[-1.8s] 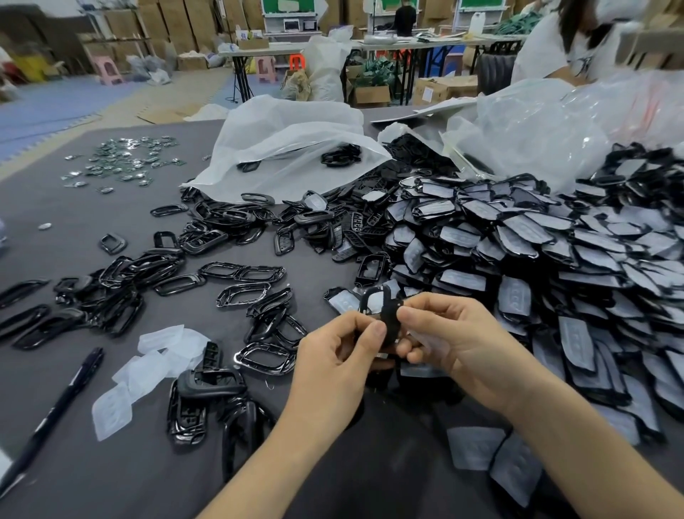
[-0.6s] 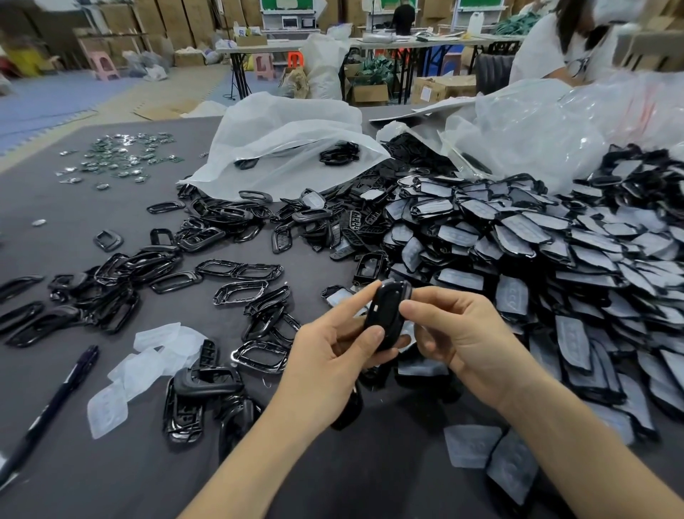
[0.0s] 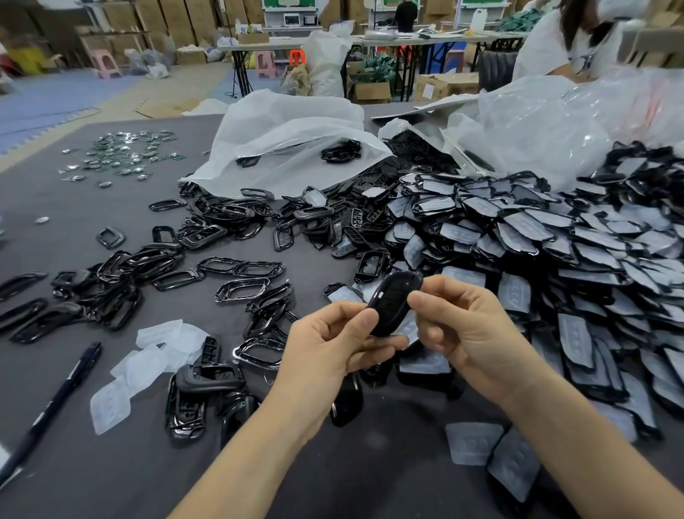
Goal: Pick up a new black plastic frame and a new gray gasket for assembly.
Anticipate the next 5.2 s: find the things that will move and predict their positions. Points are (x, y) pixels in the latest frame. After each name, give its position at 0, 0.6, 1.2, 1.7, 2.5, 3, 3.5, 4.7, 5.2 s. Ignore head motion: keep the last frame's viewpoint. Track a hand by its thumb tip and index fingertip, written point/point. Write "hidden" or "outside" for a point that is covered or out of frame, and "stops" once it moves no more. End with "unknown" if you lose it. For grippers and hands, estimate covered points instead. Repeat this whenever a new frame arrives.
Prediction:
black key fob shell: (392, 303) (389, 339) (354, 314) (365, 317) (381, 314) (378, 320) (383, 324) (387, 339) (385, 336)
translucent gray gasket: hidden (428, 315) (442, 289) (387, 328) (377, 327) (378, 330) (382, 331) (388, 341) (387, 337)
left hand: (376, 311)/(390, 316) (389, 339)/(418, 337) (356, 316)/(363, 300) (365, 321)/(380, 302) (385, 321)/(393, 305) (385, 329)/(396, 309) (388, 329)/(401, 308) (377, 328)/(388, 330) (375, 322)/(379, 328)
right hand: (412, 303)/(411, 302) (413, 327)/(396, 325) (425, 286)/(421, 275) (396, 312)/(399, 305) (390, 312)/(389, 289) (392, 317)/(385, 287) (388, 315)/(391, 286) (397, 328)/(392, 319) (397, 312)/(387, 316)

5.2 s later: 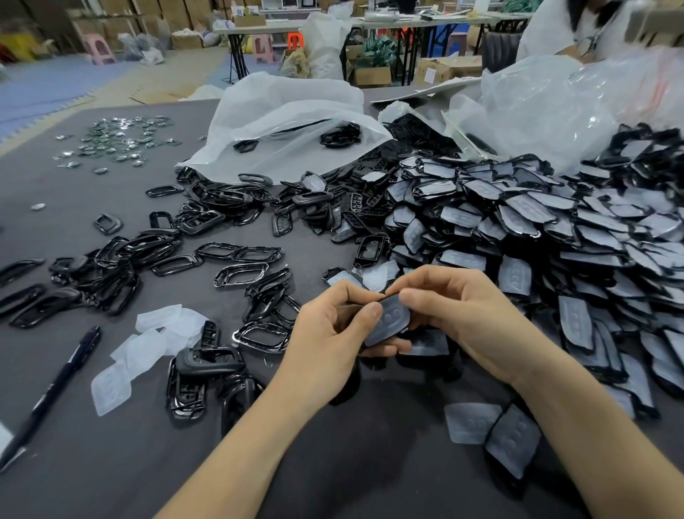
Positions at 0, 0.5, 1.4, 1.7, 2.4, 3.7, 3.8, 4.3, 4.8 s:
black key fob shell: (385, 319) (388, 329) (383, 313) (382, 300) (382, 297) (385, 295) (390, 302) stops
translucent gray gasket: (387, 320) (390, 331) (387, 316) (383, 301) (383, 299) hidden hidden hidden hidden
left hand: (375, 305)/(379, 311) (381, 315)/(386, 317) (374, 300)/(378, 304) (363, 288)/(376, 295) (371, 289)/(381, 282) (378, 299)/(394, 284) (377, 298)/(393, 286) (371, 292)/(392, 289) (366, 292)/(390, 290)
right hand: (397, 294)/(387, 299) (394, 311)/(392, 309) (390, 298)/(389, 295) (397, 280)/(394, 280) (396, 288)/(393, 285) (414, 285)/(394, 282) (406, 293)/(391, 288) (406, 291)/(408, 303) (410, 286)/(385, 291)

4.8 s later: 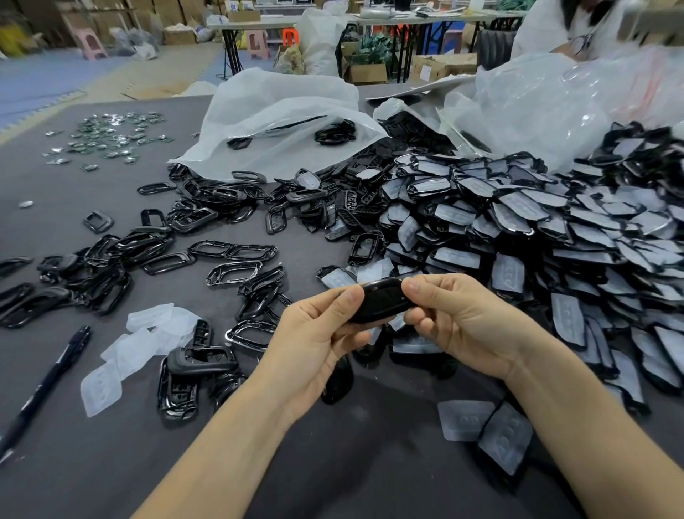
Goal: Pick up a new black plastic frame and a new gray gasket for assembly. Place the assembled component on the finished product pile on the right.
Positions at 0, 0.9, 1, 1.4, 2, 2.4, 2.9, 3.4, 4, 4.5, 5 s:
glossy black plastic frame: (262, 279) (262, 279) (257, 271) (241, 267) (255, 257) (314, 247) (324, 246) (328, 251) (335, 255) stops
small black button insert: hidden hidden hidden hidden hidden (397, 239) (379, 251) (381, 253) (382, 253) (383, 259) (384, 251)
left hand: (359, 292)/(384, 289) (246, 290)/(236, 269) (249, 289)/(249, 279) (236, 259)/(242, 283) (251, 260)/(259, 249) (313, 275)/(320, 267) (301, 267)/(320, 260) (317, 280)/(317, 259) (327, 278)/(329, 257) stops
right hand: (403, 285)/(379, 290) (512, 188)/(514, 188) (514, 185)/(512, 184) (385, 194)/(375, 196) (327, 220)/(322, 215) (403, 244)/(401, 241) (399, 243)/(395, 253) (396, 245)/(384, 250) (395, 246)/(384, 251) (386, 267)/(375, 235) (392, 252)/(375, 254)

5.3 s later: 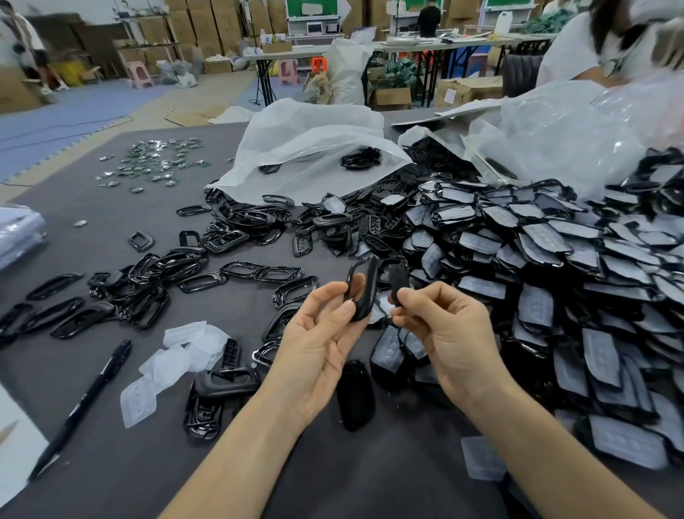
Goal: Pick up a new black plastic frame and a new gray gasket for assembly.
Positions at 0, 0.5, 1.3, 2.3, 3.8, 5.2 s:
glossy black plastic frame: (362, 288) (375, 300) (382, 308) (367, 326) (371, 305) (334, 320)
small black button insert: (399, 284) (380, 301) (383, 308) (368, 325) hidden hidden
left hand: (351, 309)/(347, 288) (363, 318)/(367, 280) (379, 324)/(389, 305) (366, 324)/(365, 325) (337, 286)/(382, 302) (340, 319)/(341, 299)
right hand: (396, 292)/(408, 304) (385, 317)/(379, 318) (380, 315)/(385, 308) (380, 312)/(379, 318) (395, 304)/(391, 310) (223, 319)/(223, 306)

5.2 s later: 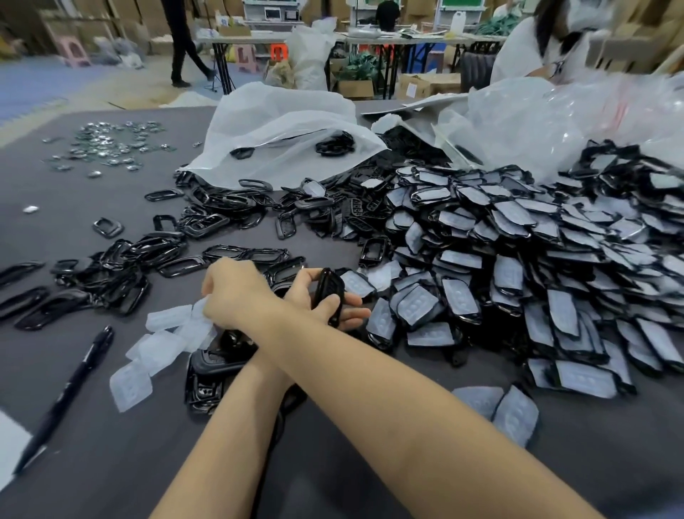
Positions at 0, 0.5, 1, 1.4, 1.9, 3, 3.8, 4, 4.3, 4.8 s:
glossy black plastic frame: (328, 296) (326, 288) (339, 289) (339, 292) (339, 293) (359, 290) (374, 289) (376, 288) (375, 286) (380, 295)
translucent gray gasket: (202, 310) (383, 248) (422, 253) (431, 254) (427, 250) (395, 295) (389, 292) (389, 291) (386, 288) (387, 296)
left hand: (332, 296)/(335, 276) (335, 279)/(338, 268) (347, 297)/(351, 274) (344, 305)/(353, 277) (343, 304)/(353, 278) (368, 302)/(377, 278) (380, 299)/(389, 268) (373, 302)/(390, 266) (375, 298)/(392, 266) (387, 304)/(397, 276)
right hand: (214, 302)/(211, 290) (383, 244)/(378, 247) (419, 257)/(422, 247) (434, 248)/(428, 247) (424, 252)/(428, 253) (380, 293)/(384, 280) (381, 282)/(395, 276) (381, 282)/(395, 269) (384, 275)/(396, 273) (386, 282)/(401, 277)

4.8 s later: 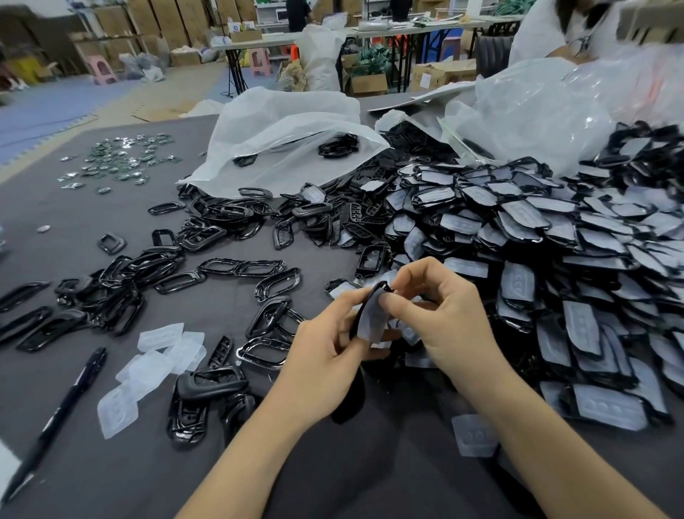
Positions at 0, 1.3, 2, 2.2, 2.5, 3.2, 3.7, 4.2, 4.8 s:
glossy black plastic frame: (370, 311) (375, 322) (372, 321) (374, 316) (374, 310) (377, 303) (368, 301) (373, 305) (355, 293)
left hand: (378, 321)/(388, 290) (373, 321)/(395, 317) (370, 319)/(395, 315) (368, 314)/(392, 309) (357, 305)/(381, 298) (379, 319)/(384, 274) (365, 304)/(377, 285) (354, 300)/(380, 289) (345, 287)/(361, 282)
right hand: (377, 297)/(391, 292) (374, 297)/(376, 307) (379, 294)/(384, 312) (383, 289)/(387, 310) (382, 286)/(389, 309) (390, 286)/(393, 279) (392, 288)/(376, 290) (393, 291)/(398, 306) (381, 292)/(391, 298)

